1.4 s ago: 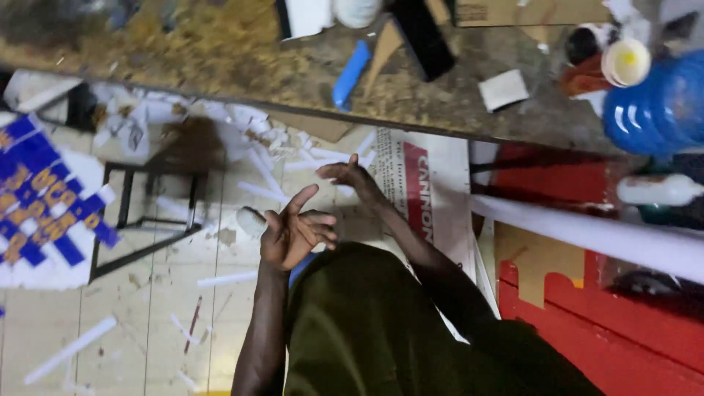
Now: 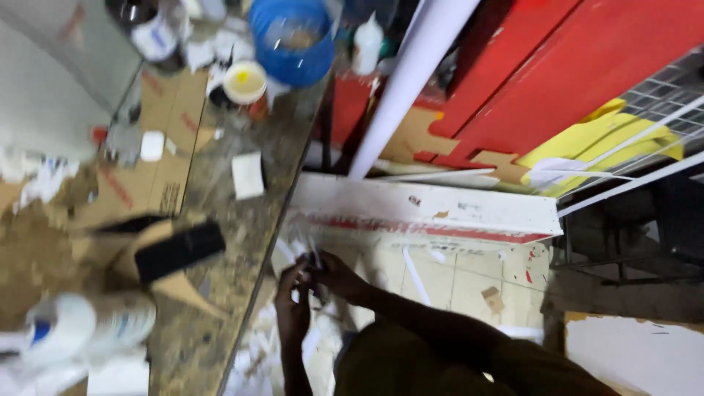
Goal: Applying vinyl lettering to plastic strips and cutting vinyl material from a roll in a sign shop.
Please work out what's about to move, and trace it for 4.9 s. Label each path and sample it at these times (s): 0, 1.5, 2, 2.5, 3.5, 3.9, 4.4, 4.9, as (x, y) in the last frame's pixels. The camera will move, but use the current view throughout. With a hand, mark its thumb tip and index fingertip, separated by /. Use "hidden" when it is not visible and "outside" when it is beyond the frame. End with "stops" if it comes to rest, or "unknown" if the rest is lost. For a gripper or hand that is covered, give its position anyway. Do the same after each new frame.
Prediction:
white vinyl roll on cardboard core: (409, 68) outside outside (343, 93) (365, 291) (379, 264) (370, 259) (365, 260)
blue utility knife: (311, 267) (435, 88) (428, 143) (395, 238) hidden hidden (462, 255) (472, 279)
left hand: (302, 278)/(305, 261) (441, 101)/(407, 74) (426, 155)/(385, 126) (403, 258)/(360, 234) (414, 326)/(380, 311) (431, 334)/(369, 312) (383, 306)/(390, 303) (351, 307)/(356, 310)
right hand: (301, 275)/(300, 262) (427, 93)/(446, 65) (427, 139)/(421, 128) (392, 246)/(391, 238) (408, 290)/(397, 288) (404, 252)/(391, 261) (456, 260)/(450, 254) (460, 309)/(466, 286)

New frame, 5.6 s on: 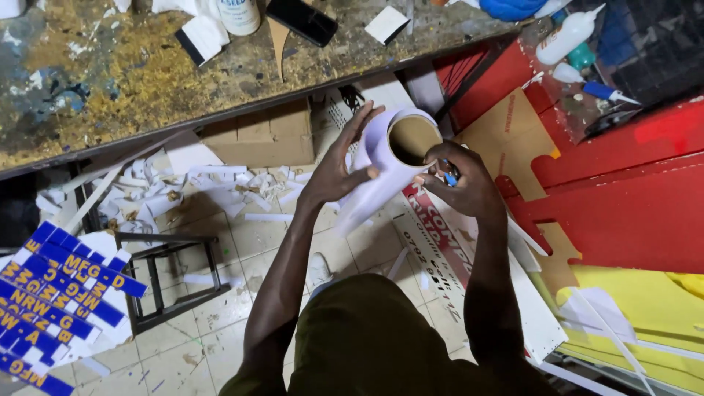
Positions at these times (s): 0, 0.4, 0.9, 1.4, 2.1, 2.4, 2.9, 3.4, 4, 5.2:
white vinyl roll on cardboard core: (387, 163) (361, 166) (349, 159) (358, 158) (349, 153) (350, 150) (341, 142) (336, 149) (344, 153) (356, 156)
blue utility knife: (449, 176) (424, 164) (398, 175) (347, 189) (326, 167) (329, 163) (322, 157) (317, 158) (326, 163) (333, 180)
left hand: (383, 176)/(372, 103) (327, 140)/(334, 126) (312, 140)/(323, 123) (306, 143)/(320, 126) (301, 136)/(305, 122) (305, 132)/(306, 122) (299, 131)/(302, 126) (295, 138)/(298, 136) (301, 140)/(304, 139) (314, 168)/(307, 162)
right hand: (419, 176)/(427, 161) (388, 168)/(404, 154) (375, 157)/(408, 134) (326, 195)/(337, 175) (311, 171)/(315, 149) (313, 165)/(316, 143) (305, 161)/(311, 142) (302, 163)/(308, 147) (314, 167)/(320, 151) (322, 185)/(328, 173)

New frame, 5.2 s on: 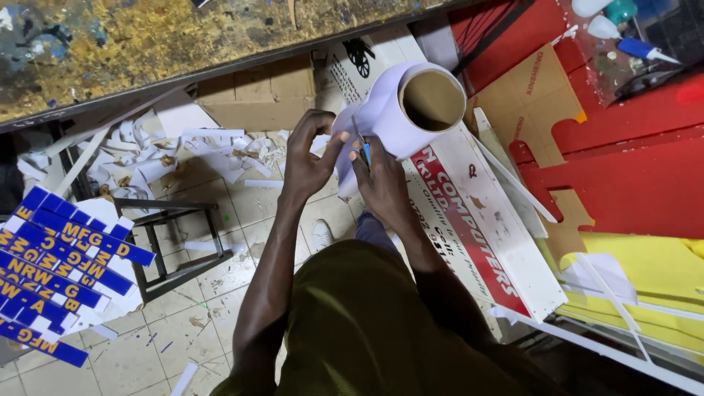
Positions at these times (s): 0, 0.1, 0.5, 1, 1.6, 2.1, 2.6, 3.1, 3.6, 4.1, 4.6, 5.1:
white vinyl roll on cardboard core: (394, 119) (393, 119) (390, 116) (384, 114) (379, 110) (409, 112) (407, 96) (383, 53) (370, 29) (367, 26) (370, 18) (365, 24)
blue utility knife: (363, 145) (364, 146) (360, 142) (351, 155) (357, 168) (368, 164) (366, 149) (358, 114) (346, 94) (346, 90) stops
left hand: (346, 131)/(338, 124) (343, 127)/(341, 125) (335, 125)/(335, 124) (334, 128)/(330, 126) (367, 142)/(341, 78) (382, 143)/(375, 91) (355, 131)/(353, 114) (344, 91)/(339, 82) (317, 64)/(319, 71) (321, 59)/(323, 59) (320, 62)/(324, 68) (316, 66)/(322, 61)
right hand: (351, 150)/(357, 138) (352, 150)/(357, 138) (348, 149)/(352, 137) (346, 167)/(350, 154) (351, 176)/(355, 173) (360, 169)/(365, 154) (356, 156)/(362, 144) (348, 122)/(353, 111) (341, 103)/(343, 87) (344, 101)/(346, 86) (340, 98)/(343, 84) (339, 95)/(341, 81)

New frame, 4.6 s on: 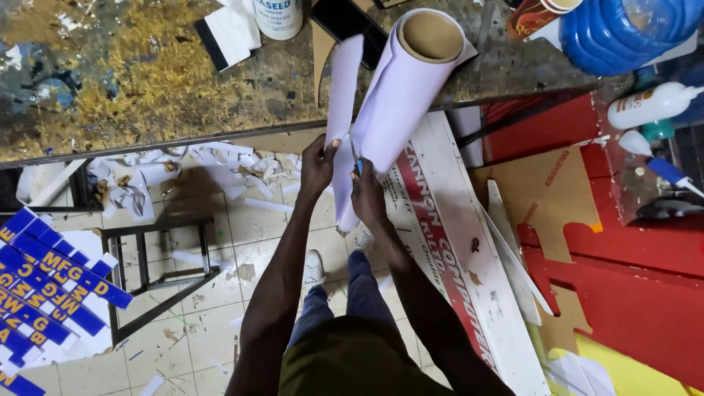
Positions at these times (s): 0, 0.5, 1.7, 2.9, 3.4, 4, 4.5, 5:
white vinyl roll on cardboard core: (396, 105) (390, 107) (392, 111) (396, 118) (400, 115) (408, 118) (419, 124) (421, 124)
blue utility knife: (357, 162) (357, 165) (354, 169) (349, 173) (346, 165) (345, 171) (347, 168) (345, 188)
left hand: (337, 138)/(340, 144) (332, 140)/(339, 135) (338, 143)/(341, 144) (330, 144)/(331, 143) (330, 144)/(332, 143) (332, 160)/(328, 157) stops
right hand: (352, 173)/(357, 159) (350, 173)/(356, 159) (348, 180)/(354, 167) (343, 180)/(350, 168) (341, 171)/(346, 162) (339, 179)/(345, 171) (341, 175)/(347, 166) (340, 196)/(345, 191)

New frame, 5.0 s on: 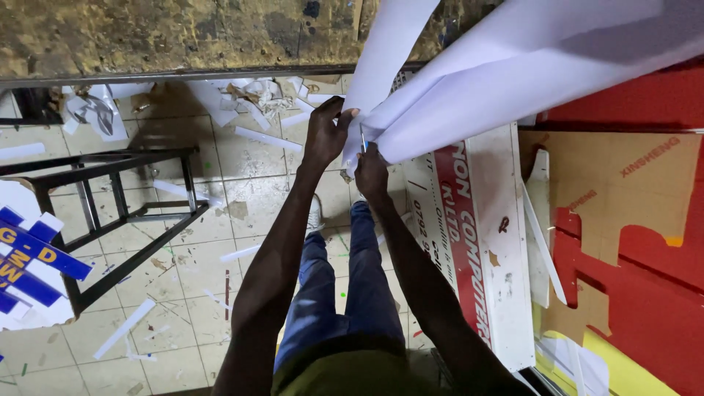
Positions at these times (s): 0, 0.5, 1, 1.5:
white vinyl roll on cardboard core: (500, 77) (495, 91) (487, 102) (475, 104)
left hand: (354, 109)/(352, 111) (347, 132)/(348, 123) (348, 128)/(348, 127) (347, 132)/(344, 133)

